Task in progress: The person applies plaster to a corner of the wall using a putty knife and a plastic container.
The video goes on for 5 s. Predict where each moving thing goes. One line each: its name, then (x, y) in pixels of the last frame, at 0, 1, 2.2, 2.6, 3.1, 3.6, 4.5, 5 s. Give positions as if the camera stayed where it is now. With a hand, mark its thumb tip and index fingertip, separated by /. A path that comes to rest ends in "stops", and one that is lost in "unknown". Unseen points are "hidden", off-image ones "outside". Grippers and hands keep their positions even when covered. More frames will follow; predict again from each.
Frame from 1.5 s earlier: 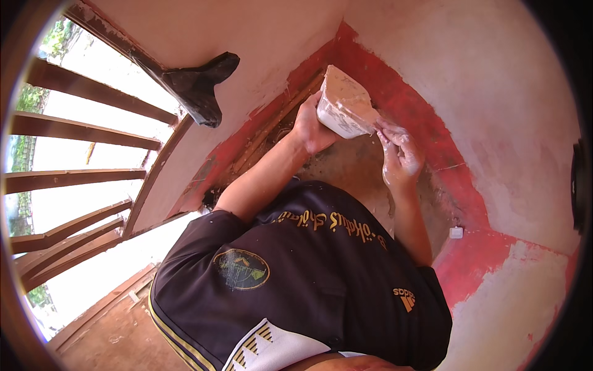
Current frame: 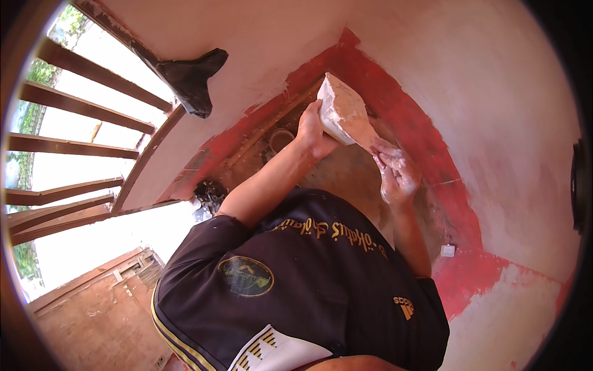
white plastic plaster container: (342, 109) (323, 110) (314, 113) (312, 109) (312, 97) (315, 97) (322, 89) (320, 88)
pink plastic putty knife: (367, 139) (350, 156) (341, 162) (340, 156) (369, 134) (365, 116) stops
left hand: (324, 100)/(346, 96) (302, 107)/(323, 102) (293, 111)/(312, 109) (290, 107)/(311, 104) (290, 95)/(309, 88) (285, 86)/(316, 84) (293, 78)/(323, 73) (295, 78)/(325, 74)
right hand: (382, 157)/(382, 158) (379, 174)/(376, 178) (372, 182)/(372, 185) (372, 178)/(372, 179) (396, 165)/(406, 159) (390, 121)/(390, 119) (382, 114)/(380, 108) (382, 113)/(380, 106)

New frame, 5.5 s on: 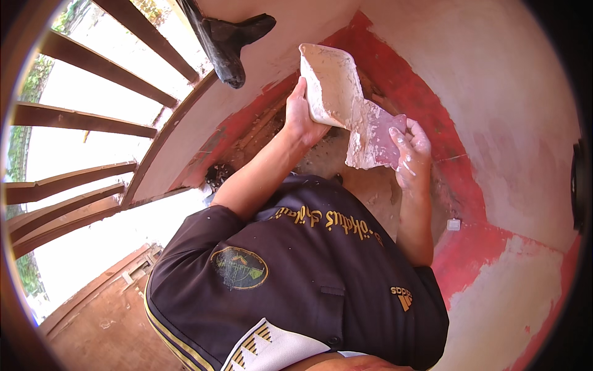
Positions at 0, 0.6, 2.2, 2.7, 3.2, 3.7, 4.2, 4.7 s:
white plastic plaster container: (330, 85) (333, 77) (340, 57) (347, 60) (334, 93) (328, 96) (327, 90) (331, 72)
pink plastic putty knife: (374, 135) (370, 143) (390, 129) (397, 107) (386, 123) (408, 115) (414, 105) (410, 112)
left hand: (304, 79)/(332, 72) (305, 70)/(331, 64) (314, 52)/(331, 39) (317, 52)/(343, 44) (303, 81)/(331, 74) (302, 87)/(325, 77) (299, 81)/(325, 74) (298, 66)/(322, 54)
right hand: (394, 129)/(393, 121) (392, 134)/(391, 127) (416, 128)/(418, 114) (419, 112)/(420, 101) (410, 125)/(413, 113) (430, 124)/(434, 115) (432, 120)/(438, 114) (424, 132)/(427, 134)

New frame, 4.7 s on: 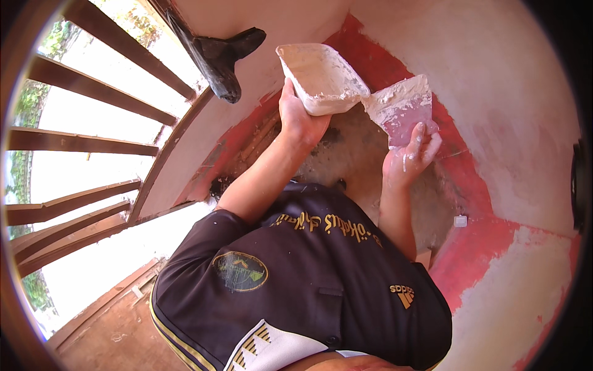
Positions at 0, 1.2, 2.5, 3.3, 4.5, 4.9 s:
white plastic plaster container: (321, 78) (320, 78) (369, 93) (342, 111) hidden (370, 41)
pink plastic putty knife: (403, 109) (402, 121) (426, 141) (407, 137) (420, 108) (411, 106)
left hand: (287, 75)/(310, 61) (288, 79)/(305, 64) (343, 80)/(382, 70) (313, 93)/(359, 91) unknown
right hand: (420, 128)/(423, 129) (413, 146)/(419, 142) (441, 164)/(456, 178) (423, 158)/(421, 149) (427, 134)/(423, 123) (420, 137)/(418, 123)

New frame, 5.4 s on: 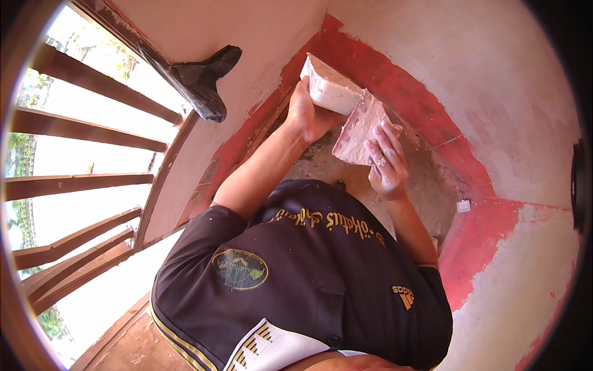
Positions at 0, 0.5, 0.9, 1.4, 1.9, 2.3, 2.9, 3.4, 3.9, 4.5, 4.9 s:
white plastic plaster container: (330, 85) (333, 91) (324, 79) (325, 91) (330, 111) (339, 111) (349, 112) (344, 113) (352, 109) (352, 114) (358, 120)
pink plastic putty knife: (363, 130) (365, 133) (392, 133) (415, 121) (410, 130) (406, 128) (401, 126) (399, 127) (399, 123) (398, 124) (398, 137)
left hand: (310, 78)/(339, 73) (311, 82)/(340, 79) (302, 72)/(328, 65) (297, 91)/(324, 79) (301, 116)/(324, 99) unknown
right hand: (376, 152)/(368, 141) (378, 155)/(369, 144) (400, 159)/(400, 140) (425, 139)/(428, 131) (417, 148)/(423, 145) (409, 145)/(415, 145) (404, 138)/(407, 137) (403, 139)/(406, 137) (405, 134)/(405, 132) (402, 136)/(407, 135) (400, 147)/(406, 143)

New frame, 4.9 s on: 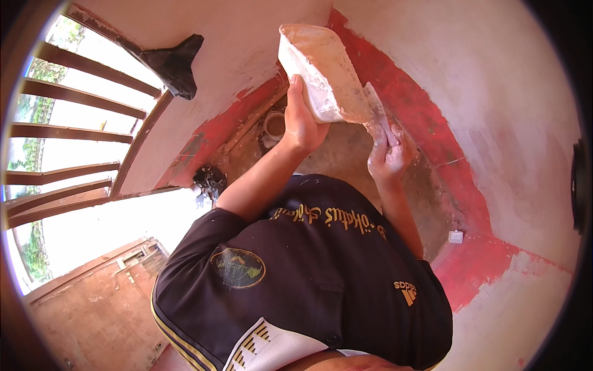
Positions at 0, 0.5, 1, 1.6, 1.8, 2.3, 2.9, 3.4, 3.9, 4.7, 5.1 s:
white plastic plaster container: (322, 74) (321, 78) (311, 85) (303, 88) (301, 89) (298, 93) (297, 94) (296, 94) (286, 98) (265, 107) (257, 97)
pink plastic putty knife: (378, 113) (377, 119) (369, 115) (398, 118) (402, 120) (402, 126) (393, 131) (386, 134) (402, 134) (384, 133) (371, 135)
left hand: (293, 76)/(319, 61) (290, 81)/(317, 63) (279, 90)/(307, 71) unknown
right hand: (378, 129)/(388, 125) (378, 131)/(384, 128) (375, 130)/(377, 128) (403, 135)/(408, 130) (410, 141)/(416, 136) (410, 145)/(415, 144) (397, 153)/(403, 149) (387, 156)/(398, 151) (404, 151)/(410, 149) (382, 161)/(392, 157) (366, 171)/(364, 162)

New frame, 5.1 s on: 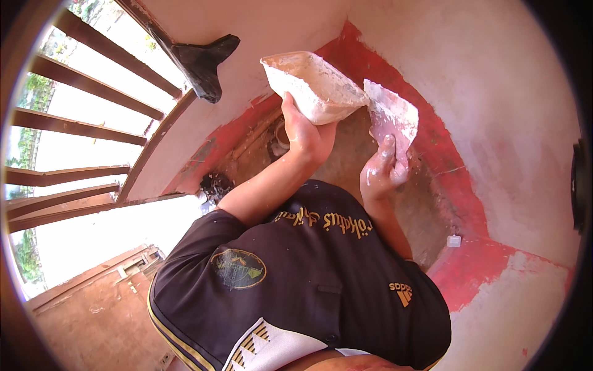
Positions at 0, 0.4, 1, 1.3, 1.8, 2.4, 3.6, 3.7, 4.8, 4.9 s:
white plastic plaster container: (312, 87) (305, 87) (294, 87) (287, 83) (282, 82) (278, 82) (273, 92) (276, 93) (311, 100) (311, 101)
pink plastic putty knife: (392, 115) (383, 129) (383, 136) (365, 137) (349, 138) (337, 139) (361, 112) (360, 111) (362, 110) (358, 107)
right hand: (390, 138)/(388, 133) (379, 149)/(383, 140) (370, 161)/(378, 150) (355, 162)/(361, 151) (339, 159)/(343, 150) (329, 157)/(333, 147) (379, 119)/(395, 103) (377, 112)/(393, 94) (385, 136)/(388, 116) (378, 136)/(382, 116)

